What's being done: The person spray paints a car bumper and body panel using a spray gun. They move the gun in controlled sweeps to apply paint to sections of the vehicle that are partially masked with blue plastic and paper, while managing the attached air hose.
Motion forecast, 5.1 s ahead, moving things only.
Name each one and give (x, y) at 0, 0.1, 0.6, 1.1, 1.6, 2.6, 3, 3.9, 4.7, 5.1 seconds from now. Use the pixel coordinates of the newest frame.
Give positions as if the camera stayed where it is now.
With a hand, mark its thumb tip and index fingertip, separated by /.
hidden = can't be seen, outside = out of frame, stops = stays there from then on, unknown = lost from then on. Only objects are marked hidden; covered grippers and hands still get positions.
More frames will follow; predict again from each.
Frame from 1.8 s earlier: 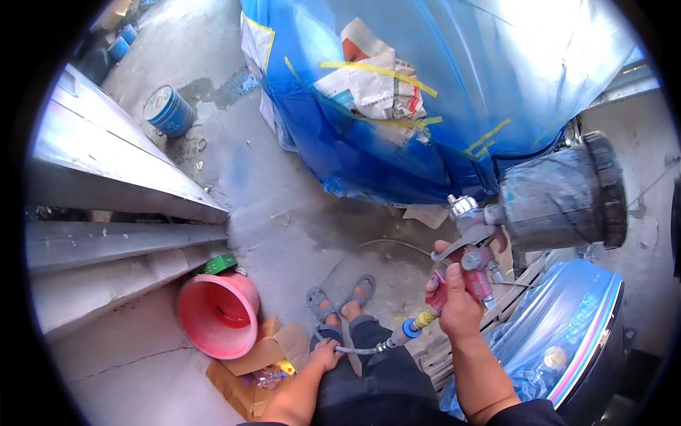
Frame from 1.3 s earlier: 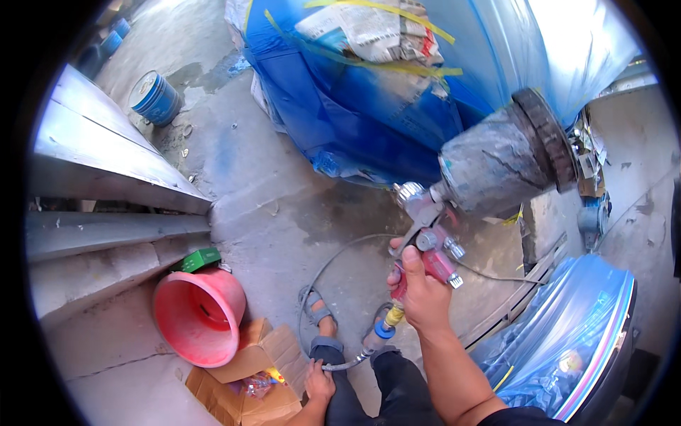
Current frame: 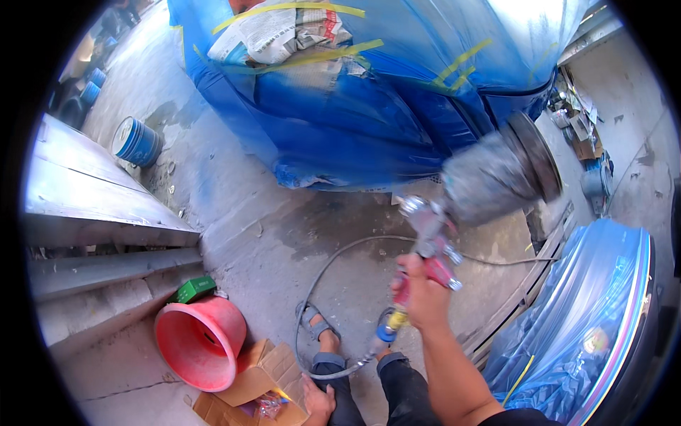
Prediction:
spray gun with paint cup: (458, 197) (499, 229) (421, 250) (464, 273) (325, 244) (441, 250) (486, 250) (527, 247) (568, 198) (561, 170)
gray air hose: (332, 257) (337, 255) (327, 273) (314, 265) (291, 309) (299, 266) (340, 248) (363, 240) (423, 232) (481, 226)
left hand: (330, 388)/(301, 375) (332, 388)/(304, 374) (368, 409)/(350, 398) (361, 408)/(350, 403) (359, 410)/(350, 405) (359, 406)/(349, 402) (366, 402)/(354, 397) (371, 400)/(357, 396) (379, 394)/(362, 393) (375, 395)/(359, 395)
right hand: (409, 257)/(402, 264) (451, 272)/(444, 274) (379, 287)/(378, 281) (422, 283)/(429, 280) (331, 267)/(332, 248) (396, 272)/(389, 271) (449, 266)/(444, 262) (486, 264)/(480, 266) (545, 226)/(537, 230) (546, 219)/(534, 214)

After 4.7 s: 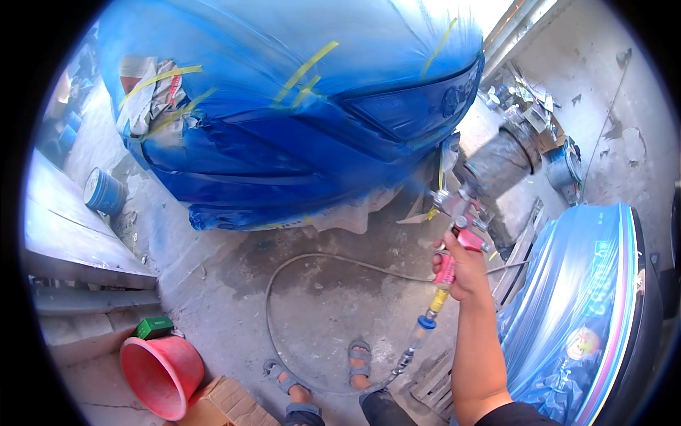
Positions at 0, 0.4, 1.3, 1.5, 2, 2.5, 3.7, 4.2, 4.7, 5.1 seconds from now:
spray gun with paint cup: (477, 190) (445, 156) (426, 214) (412, 221) (492, 221) (383, 246) (348, 255) (228, 273) (291, 253) (255, 237)
gray air hose: (285, 263) (319, 249) (320, 263) (311, 271) (287, 274) (260, 287) (272, 300) (253, 341) (247, 347) (255, 343)
left hand: outside outside (333, 392)/(309, 372) (365, 378)/(343, 354) (350, 373)/(340, 374) (311, 362)/(303, 359) (326, 353)/(320, 353) (287, 373)/(282, 372) (270, 387)/(265, 385) (254, 374)/(245, 376)
right hand: (448, 232)/(443, 239) (428, 224)/(416, 221) (399, 263)/(399, 268) (388, 274)/(386, 278) (464, 241)/(459, 241) (362, 278)/(366, 273) (374, 265)/(375, 251) (270, 281)/(259, 268) (297, 289)/(301, 276) (256, 275)/(258, 271)

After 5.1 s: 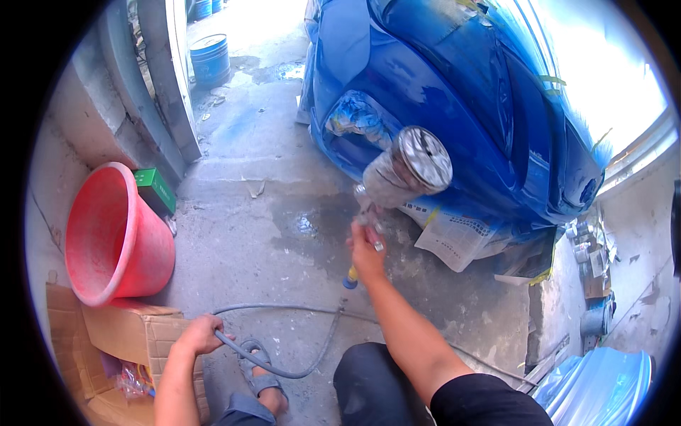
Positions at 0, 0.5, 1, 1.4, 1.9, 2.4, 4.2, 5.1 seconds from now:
spray gun with paint cup: (388, 183) (433, 254) (437, 267) (375, 239) (438, 314) (447, 267) (531, 301) (534, 295)
gray air hose: (266, 307) (262, 298) (257, 293) (271, 297) (280, 330) (288, 334) (377, 362) (426, 348)
left hand: (232, 342)/(217, 336) (219, 293)/(212, 291) (217, 268)/(210, 268) (237, 271)/(229, 268) (264, 298)/(254, 292) (274, 309)/(265, 304) (342, 337)/(335, 329) (411, 327)/(407, 317)
right hand: (354, 225)/(353, 224) (379, 278)/(388, 274) (380, 270)/(385, 268) (351, 271)/(365, 254) (378, 303)/(386, 302) (385, 278)/(392, 273) (501, 302)/(496, 300) (503, 306)/(502, 304)

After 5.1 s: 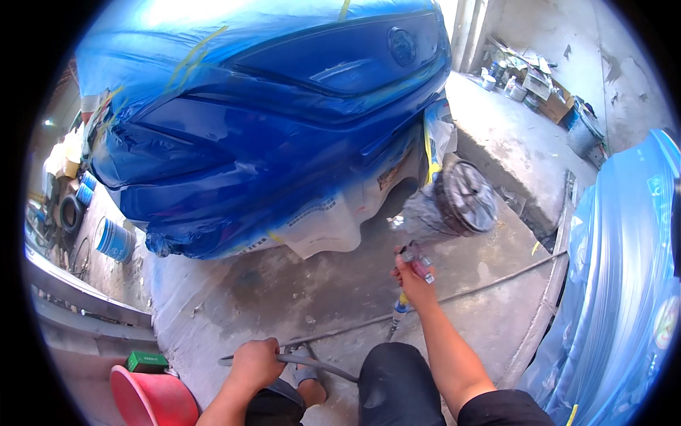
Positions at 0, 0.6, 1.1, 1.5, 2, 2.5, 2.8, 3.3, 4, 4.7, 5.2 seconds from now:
spray gun with paint cup: (434, 215) (490, 167) (443, 152) (491, 100) (466, 145) (485, 121) (474, 127) (478, 91) (494, 85) (444, 108) (486, 116)
gray air hose: (319, 365) (326, 359) (330, 351) (345, 370) (335, 336) (341, 351) (339, 358) (338, 374) (343, 384) (339, 372) (334, 371)
left hand: (281, 361)/(275, 354) (288, 351)/(280, 345) (286, 340)/(279, 334) (283, 390)/(276, 388) outside outside outside outside outside outside outside
right hand: (398, 260)/(400, 257) (457, 206)/(458, 212) (431, 194)/(434, 201) (472, 135)/(477, 144) (468, 185)/(470, 184) (477, 159)/(480, 158) (475, 172)/(476, 168) (478, 136)/(480, 139) (491, 126)/(495, 136) (443, 154)/(441, 156) (464, 149)/(469, 155)

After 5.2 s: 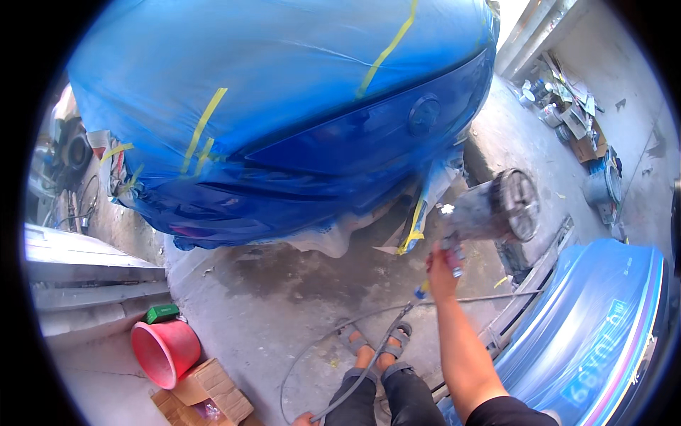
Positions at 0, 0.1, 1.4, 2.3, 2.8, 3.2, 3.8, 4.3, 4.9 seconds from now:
spray gun with paint cup: (470, 218) (434, 234) (336, 171) (442, 84) (546, 44) (528, 80) (557, 110) (510, 166) (485, 211)
gray air hose: (309, 347) (306, 350) (298, 360) (410, 385) (468, 313) (471, 320) (450, 301) (438, 328) (434, 338)
left hand: (321, 418)/(315, 419) (311, 422)/(306, 423) (308, 425)/outside (353, 417)/(348, 420) (418, 375)/(409, 380) (425, 373)/(416, 380) (423, 368)/(413, 376) (409, 380)/(398, 388) (404, 385)/(393, 393)
right hand: (435, 245)/(438, 248) (397, 263)/(402, 262) (336, 261)/(346, 257) (474, 156)/(470, 167) (543, 77)/(543, 86) (530, 126)/(529, 124) (534, 135)/(533, 143) (496, 203)/(494, 194) (474, 237)/(473, 219)

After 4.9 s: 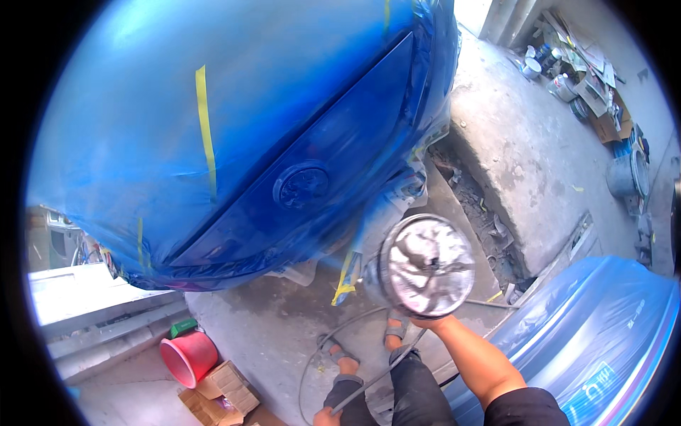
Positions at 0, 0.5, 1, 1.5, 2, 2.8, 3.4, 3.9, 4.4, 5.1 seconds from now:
spray gun with paint cup: (420, 268) (516, 166) (352, 362) (468, 261) (422, 244) (400, 244) (464, 230) (495, 174) (471, 205) (491, 118)
gray air hose: (383, 373) (384, 338) (435, 301) (360, 371) (354, 386) (364, 386) (358, 368) (380, 333) (396, 353) (449, 323)
left hand: (343, 411)/(335, 416) (358, 391)/(352, 396) (338, 412)/(330, 415) (322, 409)/(316, 411) (315, 417)/(309, 418) (324, 416)/(318, 419) (325, 405)/(322, 409) (358, 376)/(353, 383) (374, 393)/(366, 400) (420, 372)/(408, 379)
right hand: (401, 300)/(398, 282) (468, 199)/(468, 206) (373, 341)/(368, 324) (425, 294)/(428, 284) (402, 293)/(401, 293) (394, 298)/(396, 293) (431, 274)/(429, 272) (470, 210)/(473, 214) (467, 252)/(470, 239) (510, 181)/(508, 166)

